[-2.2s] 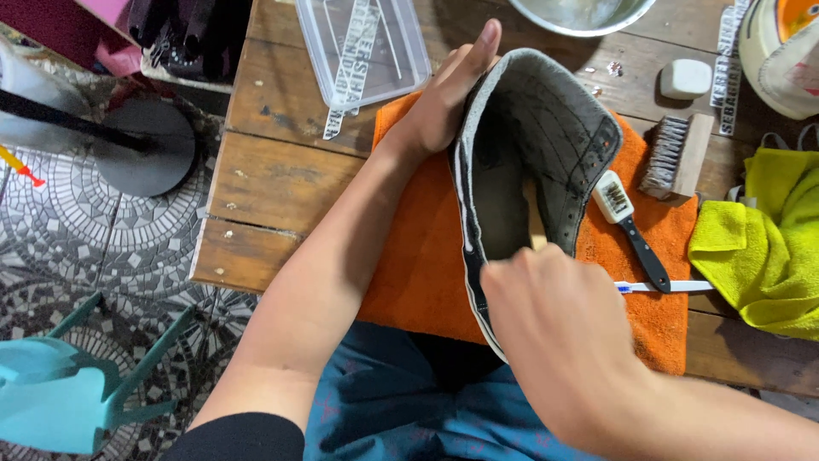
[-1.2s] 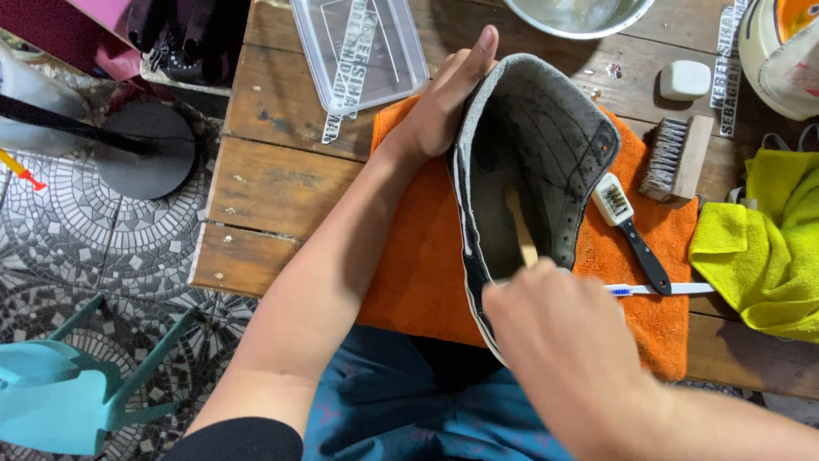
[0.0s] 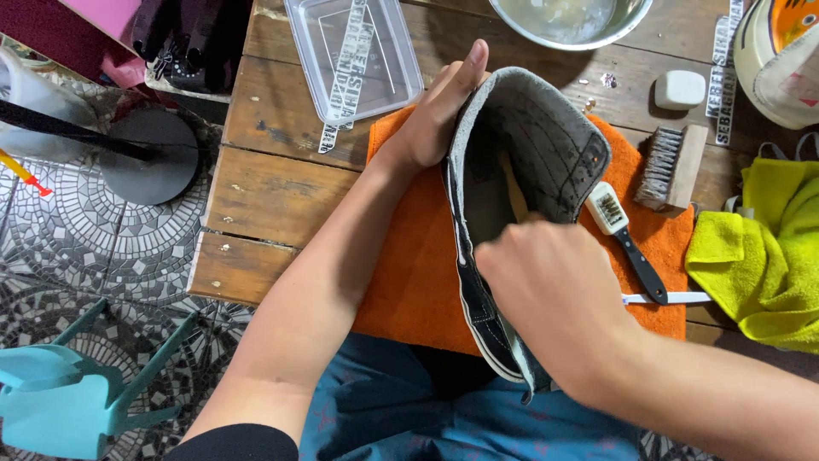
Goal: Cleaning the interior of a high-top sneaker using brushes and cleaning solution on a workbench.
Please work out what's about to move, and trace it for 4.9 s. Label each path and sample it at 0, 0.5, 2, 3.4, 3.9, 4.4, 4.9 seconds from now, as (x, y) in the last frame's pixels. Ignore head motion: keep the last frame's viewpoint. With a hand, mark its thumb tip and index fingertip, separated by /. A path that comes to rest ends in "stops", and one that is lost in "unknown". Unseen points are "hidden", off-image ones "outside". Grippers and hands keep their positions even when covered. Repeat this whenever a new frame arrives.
bamboo toothbrush: (520, 211) (510, 212) (596, 276) (598, 271) (601, 270) (605, 273) (689, 145)
black high-top sneaker with grey lining: (514, 215) (519, 214) (511, 228) (512, 223) (522, 237) (526, 232) (529, 233)
left hand: (476, 49)/(460, 104) (480, 77)/(492, 66) (467, 89)/(466, 38) (465, 86)/(477, 73) (485, 58)/(465, 119) (490, 55)/(463, 110) (490, 73)/(512, 104)
right hand: (517, 270)/(512, 295) (511, 260)/(513, 287) (618, 309)/(613, 296) (623, 303)/(603, 286) (621, 295)/(608, 286) (625, 294)/(606, 296) (717, 184)/(690, 194)

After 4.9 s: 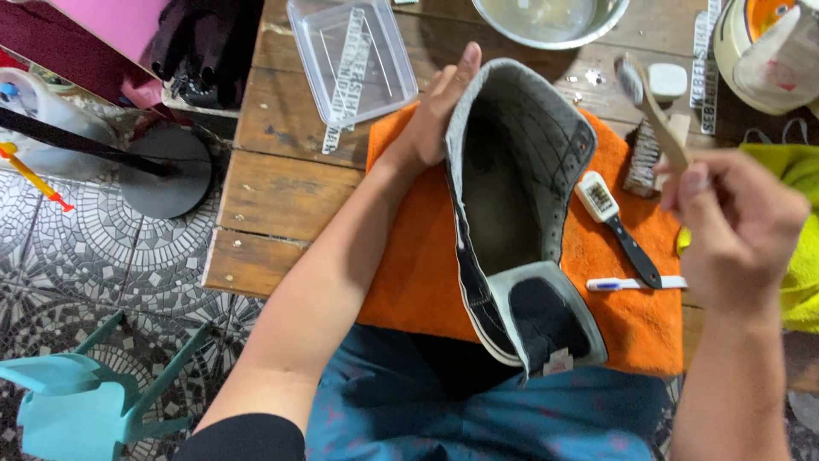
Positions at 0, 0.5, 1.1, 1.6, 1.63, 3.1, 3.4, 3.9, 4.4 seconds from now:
bamboo toothbrush: (663, 131) outside (461, 14) (453, 6) outside outside outside (569, 1) outside
black high-top sneaker with grey lining: (517, 218) (517, 212) (517, 219) (519, 220) (519, 219) (510, 199) (509, 199) (511, 196) (516, 203)
left hand: (473, 70)/(497, 99) (474, 45)/(454, 104) (476, 58)/(474, 100) (477, 69)/(465, 83) (479, 53)/(457, 99) (476, 30)/(458, 101) stops
right hand: (690, 165)/(667, 178) (585, 8)/outside (494, 14)/(500, 6) outside/(484, 6) outside/(485, 4) outside (619, 9)/(604, 13) (607, 13)/(597, 15) (630, 11)/(611, 14)

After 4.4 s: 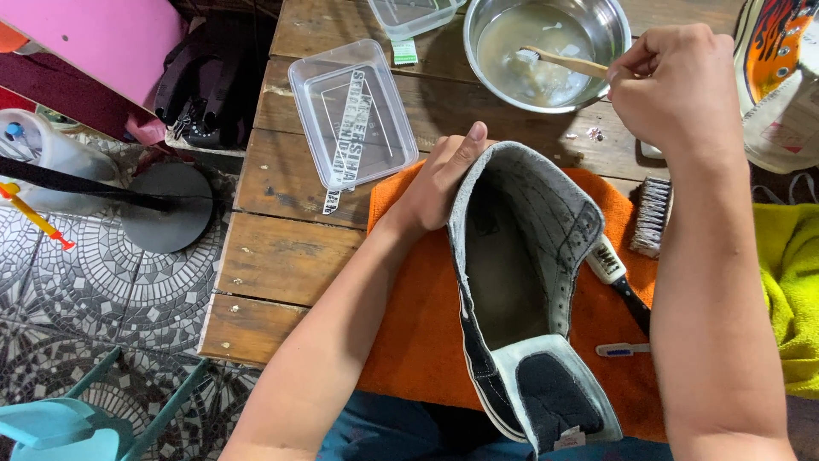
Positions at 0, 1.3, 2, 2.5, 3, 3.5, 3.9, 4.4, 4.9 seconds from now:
bamboo toothbrush: (581, 65) (645, 90) (689, 90) (525, 277) (504, 266) (495, 244) (489, 258) (500, 251) (504, 306)
left hand: (483, 123)/(461, 178) (481, 125)/(461, 179) (475, 128)/(461, 183) (472, 135)/(462, 187) (471, 137)/(458, 180) (476, 136)/(460, 191) stops
right hand: (632, 80)/(613, 81) (681, 101)/(674, 85) (721, 124)/(712, 151) (571, 346)/(547, 288) (527, 316)/(511, 314) (502, 300)/(496, 304) (505, 313)/(499, 318) (511, 296)/(502, 306) (535, 342)/(519, 336)

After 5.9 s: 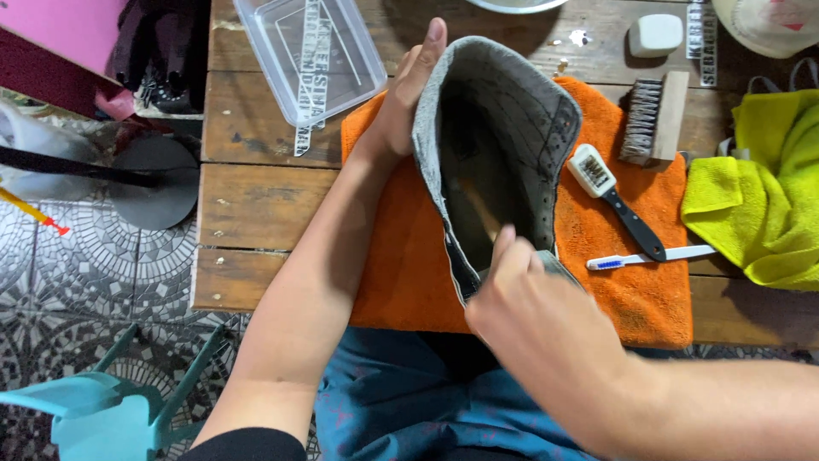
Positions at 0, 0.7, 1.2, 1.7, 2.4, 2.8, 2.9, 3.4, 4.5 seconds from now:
bamboo toothbrush: (494, 229) (481, 226) (492, 211) (493, 222) (507, 249) (506, 239) (509, 226) (519, 214) (518, 242)
left hand: (446, 24)/(430, 99) (440, 37)/(457, 92) (439, 24)/(432, 96) (440, 37)/(439, 97) (439, 29)/(431, 98) (438, 28)/(431, 95) (439, 30)/(435, 100) (438, 39)/(443, 95) (442, 53)/(458, 81)
right hand: (522, 278)/(511, 286) (506, 272)/(497, 274) (521, 263)/(511, 248) (521, 279)/(509, 278) (529, 299)/(520, 251) (523, 274)/(519, 269) (527, 269)/(528, 255) (532, 283)/(522, 302) (529, 288)/(528, 305)

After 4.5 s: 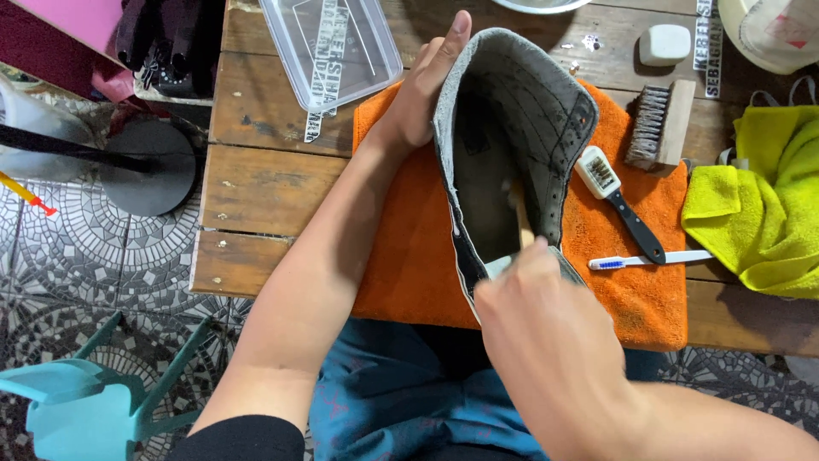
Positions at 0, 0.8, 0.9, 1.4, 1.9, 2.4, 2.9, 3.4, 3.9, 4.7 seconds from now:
bamboo toothbrush: (526, 236) (504, 217) (503, 211) (500, 238) (491, 209) (497, 232) (492, 207) (496, 232) (496, 173) (491, 158)
left hand: (462, 44)/(474, 74) (464, 27)/(464, 88) (463, 29)/(461, 89) (462, 23)/(454, 87) (456, 45)/(484, 55) (467, 54)/(476, 39) (462, 38)/(476, 32) (465, 17)/(451, 82) (465, 18)/(449, 83) (463, 25)/(494, 62)
right hand: (535, 281)/(533, 299) (523, 268)/(521, 254) (523, 262)/(521, 264) (520, 289)/(512, 235) (510, 257)/(508, 243) (512, 267)/(512, 242) (516, 248)/(510, 251) (527, 274)/(510, 224) (511, 218)/(502, 226) (499, 207)/(496, 223)

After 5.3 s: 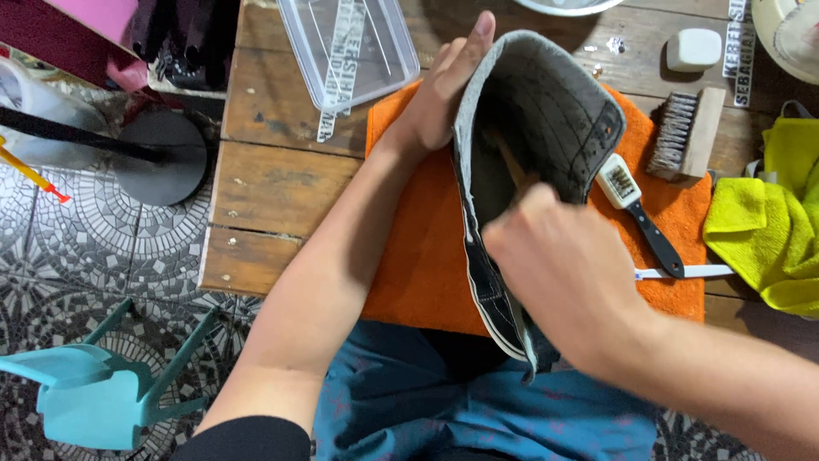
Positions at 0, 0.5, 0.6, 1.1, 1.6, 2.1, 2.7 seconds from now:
bamboo toothbrush: (518, 179) (515, 164) (525, 186) (522, 166) (521, 176) (520, 179) (532, 189)
right hand: (534, 227)/(529, 248) (532, 219)/(525, 237) (547, 241)/(538, 264) (530, 225)/(524, 237) (533, 238)/(528, 255) (528, 228)/(524, 245) (554, 246)/(545, 267)

